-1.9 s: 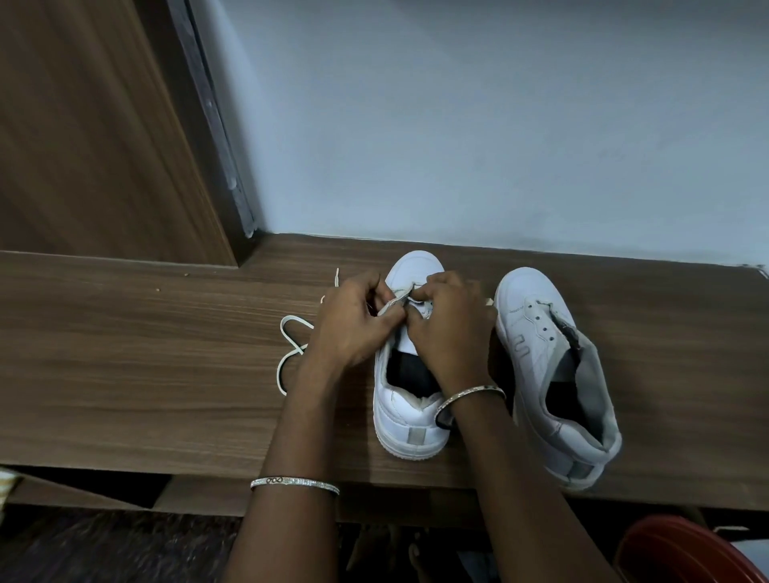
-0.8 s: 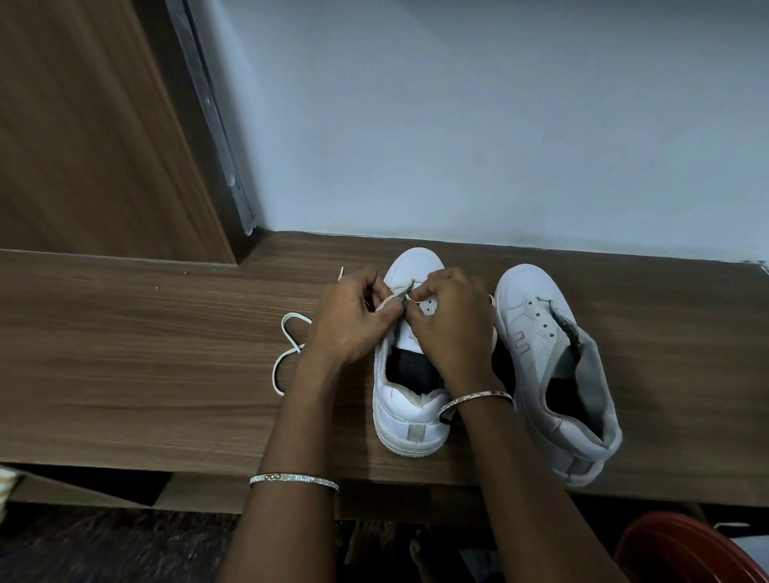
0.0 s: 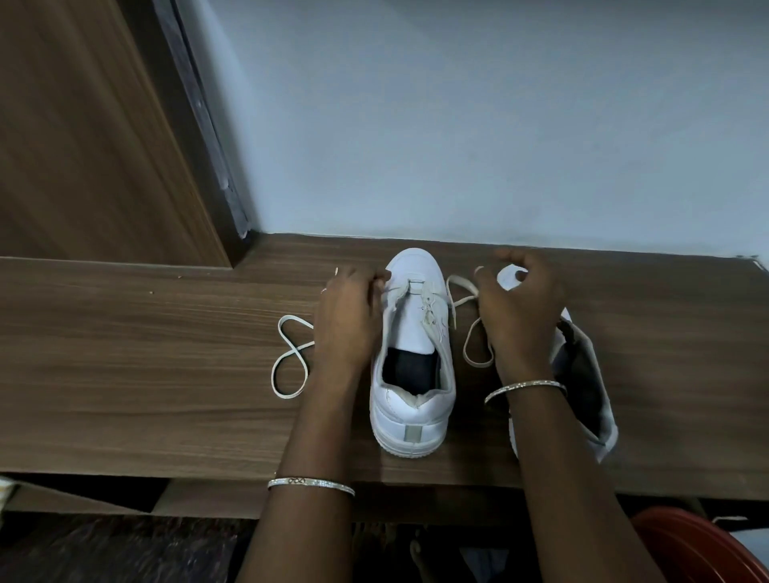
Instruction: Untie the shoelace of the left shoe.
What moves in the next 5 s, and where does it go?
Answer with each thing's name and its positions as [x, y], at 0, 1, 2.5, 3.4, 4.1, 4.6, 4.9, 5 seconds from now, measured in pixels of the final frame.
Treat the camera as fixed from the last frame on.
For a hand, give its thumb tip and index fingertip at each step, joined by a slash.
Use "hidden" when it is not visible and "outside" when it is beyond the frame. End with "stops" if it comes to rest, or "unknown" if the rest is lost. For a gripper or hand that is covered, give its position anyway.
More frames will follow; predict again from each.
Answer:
worn off-white shoelace: [421, 288] [338, 309] [321, 289] [335, 285] [337, 322] [335, 338] [426, 308] [470, 310]
left hand: [377, 281]/[383, 282] [315, 253]/[322, 254] [279, 256]/[282, 278] [302, 234]/[315, 254] [358, 325]/[340, 312] [347, 281]/[340, 304] [452, 275]/[469, 284] [520, 273]/[544, 300]
right hand: [480, 267]/[490, 255] [446, 292]/[450, 286] [447, 291]/[456, 286] [447, 293]/[455, 289] [442, 287]/[447, 282] [442, 291]/[449, 277] [417, 347]/[430, 273] [481, 358]/[478, 315]

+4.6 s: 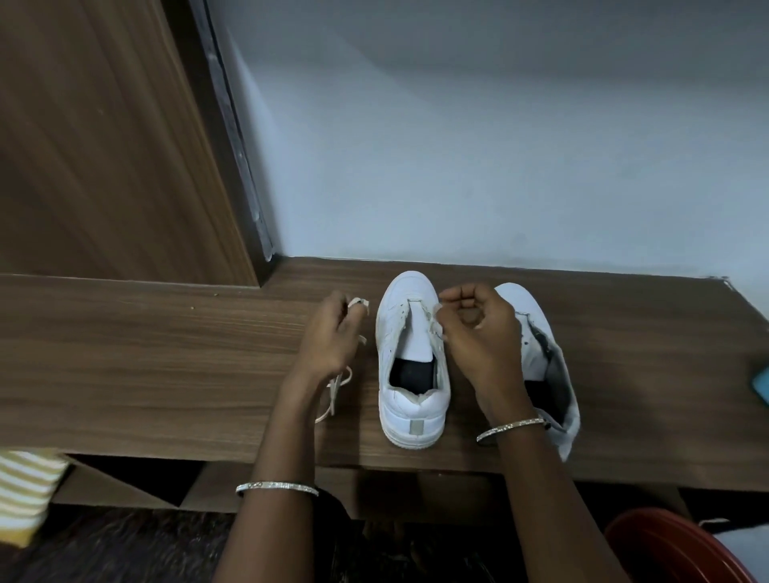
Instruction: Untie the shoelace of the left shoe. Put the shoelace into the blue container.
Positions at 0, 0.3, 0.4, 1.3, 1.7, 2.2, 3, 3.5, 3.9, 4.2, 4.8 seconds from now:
worn off-white shoelace: [347, 349] [425, 321] [460, 322] [735, 567] outside stops
blue plastic container: [762, 385] [762, 385] [762, 385] [762, 385] [762, 385] [762, 385] outside [753, 383] [671, 412] [681, 417] [694, 431]
new white shoelace: hidden outside outside outside outside outside outside [739, 377] [640, 399] [638, 399] [599, 379]
left hand: [360, 299]/[354, 318] [440, 296]/[451, 303] [487, 296]/[499, 315] outside [746, 567]/[748, 568] [765, 470]/outside outside [688, 363]/[707, 347] [611, 377]/[611, 349] [615, 373]/[616, 357] [576, 331]/[599, 336]
right hand: [437, 308]/[443, 296] [413, 349]/[425, 294] [459, 357]/[459, 326] outside outside outside outside outside [670, 440]/[682, 424] [658, 449]/[673, 426] [621, 373]/[620, 373]

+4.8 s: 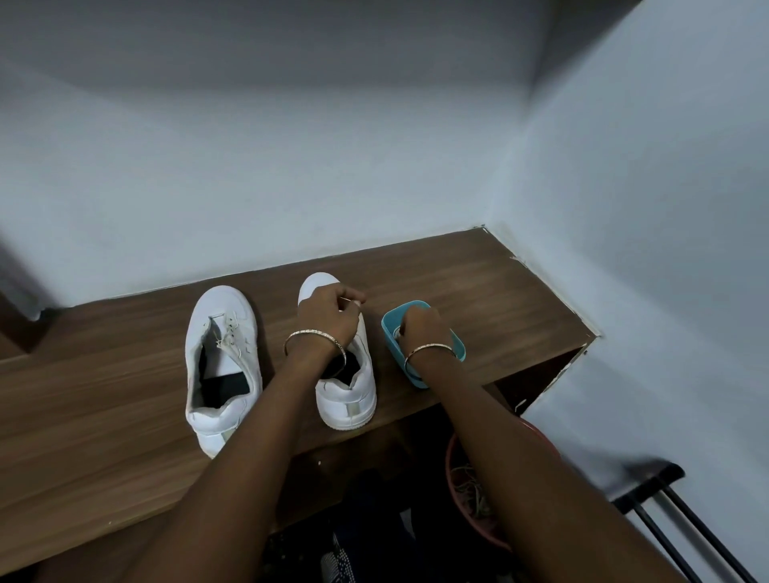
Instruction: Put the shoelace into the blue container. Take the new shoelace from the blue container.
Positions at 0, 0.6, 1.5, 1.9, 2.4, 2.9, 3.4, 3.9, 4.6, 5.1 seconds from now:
new white shoelace: [400, 332] [405, 307] [326, 310] [327, 313] [335, 302] [338, 316] [328, 309] [321, 287] [315, 295] [272, 328]
left hand: [352, 303]/[367, 301] [331, 310]/[354, 304] [321, 339]/[322, 295] [319, 335]/[322, 296] [207, 256]/[210, 263] [271, 278]/[237, 278] [326, 277]/[319, 299] [288, 276]/[297, 288] [225, 292]/[235, 297] [273, 272]/[270, 284]
right hand: [405, 323]/[409, 322] [406, 296]/[416, 308] [328, 295]/[322, 298] [328, 291]/[306, 297] [361, 291]/[364, 300] [373, 269]/[367, 284] [315, 255]/[310, 289] [328, 263]/[337, 299] [377, 267]/[376, 277] [260, 306]/[274, 294]

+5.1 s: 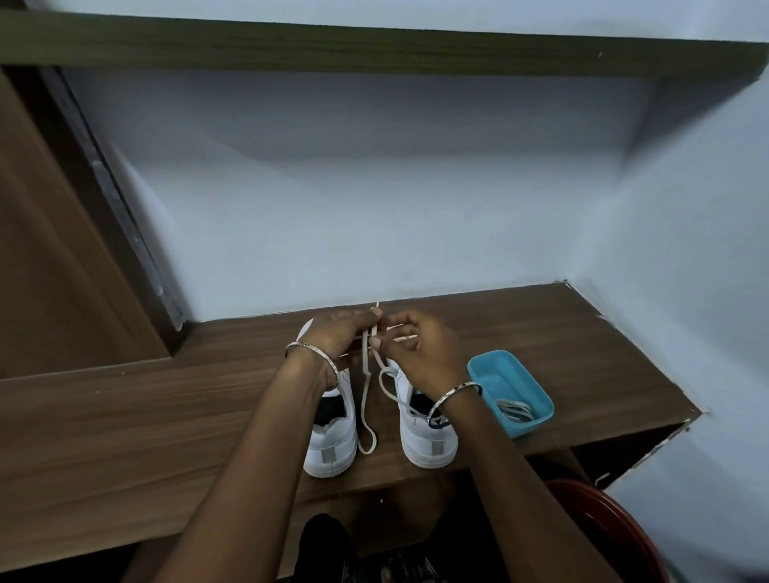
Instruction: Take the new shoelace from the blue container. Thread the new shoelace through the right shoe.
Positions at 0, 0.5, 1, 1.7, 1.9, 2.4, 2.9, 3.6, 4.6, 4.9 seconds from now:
new white shoelace: [375, 361] [406, 357] [421, 363] [419, 366] [416, 380] [408, 380] [402, 379] [400, 374] [394, 356] [392, 352]
left hand: [383, 311]/[381, 322] [370, 345]/[373, 365] [394, 376]/[377, 374] [398, 358]/[405, 362] [414, 375]/[418, 379] [384, 352]/[395, 343] [385, 347]/[397, 339] [398, 342]/[397, 338] [331, 297]/[335, 297] [368, 330]/[359, 346]
right hand: [371, 340]/[382, 331] [435, 314]/[433, 317] [509, 276]/[492, 274] [444, 315]/[445, 315] [434, 318]/[436, 319] [418, 338]/[418, 340] [409, 339]/[408, 346] [404, 342]/[405, 341] [447, 315]/[449, 314] [435, 312]/[436, 303]

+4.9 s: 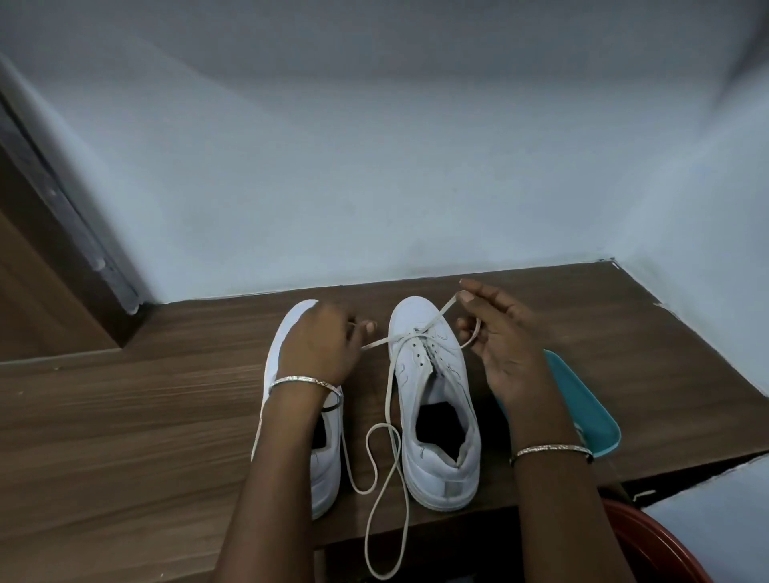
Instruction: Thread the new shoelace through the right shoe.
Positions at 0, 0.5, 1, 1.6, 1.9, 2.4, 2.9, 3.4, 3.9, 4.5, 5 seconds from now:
new white shoelace: [399, 351] [404, 350] [401, 343] [380, 340] [390, 349] [399, 349] [402, 346] [410, 347] [414, 334] [407, 351] [368, 329]
left hand: [368, 320]/[355, 341] [391, 330]/[390, 331] [350, 282]/[359, 298] [259, 271]/[269, 272] [357, 295]/[359, 306] [366, 314]/[363, 325] [414, 308]/[421, 274] [419, 328]/[441, 289] [352, 320]/[353, 327] [421, 313]/[434, 292] [283, 306]/[270, 320]
right hand: [459, 298]/[461, 287] [457, 305]/[445, 295] [454, 308]/[451, 296] [465, 295]/[466, 274] [445, 299]/[437, 281] [441, 306]/[432, 289] [425, 303]/[416, 286] [435, 315]/[444, 293] [510, 282]/[510, 266] [432, 297]/[435, 290] [530, 280]/[526, 261]

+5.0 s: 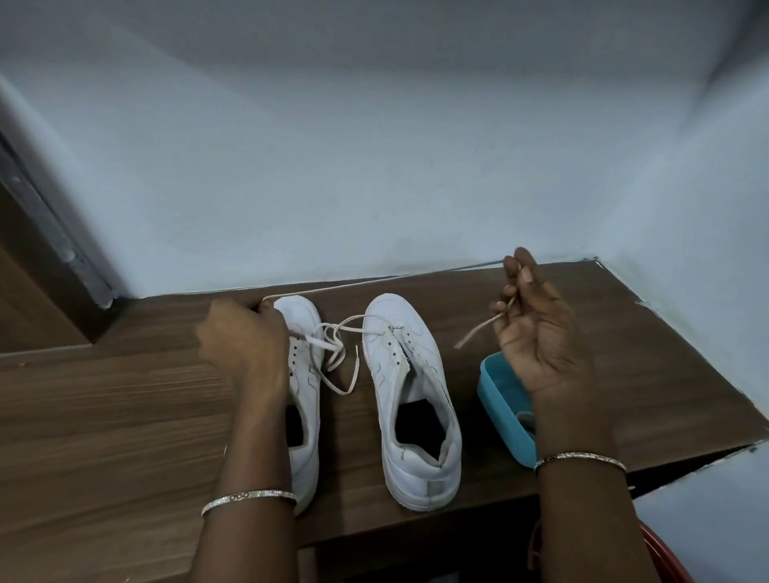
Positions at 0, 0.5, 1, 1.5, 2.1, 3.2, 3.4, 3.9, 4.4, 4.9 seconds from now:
new white shoelace: [348, 325] [391, 310] [383, 310] [387, 324] [361, 338] [333, 345] [332, 345] [390, 330] [358, 345] [377, 337]
left hand: [262, 300]/[248, 315] [410, 298]/[415, 268] [366, 315]/[384, 271] [380, 312]/[391, 304] [382, 321]/[386, 325] [397, 322]/[389, 332] [406, 325]/[401, 330] [347, 304]/[356, 296] [300, 308]/[318, 296] [348, 324]/[348, 329]
right hand: [512, 276]/[508, 257] [417, 292]/[412, 270] [422, 306]/[418, 293] [415, 310]/[414, 310] [398, 334]/[411, 327] [427, 332]/[414, 331] [426, 329]/[418, 324] [478, 305]/[474, 298] [445, 310]/[437, 305] [492, 282]/[490, 285]

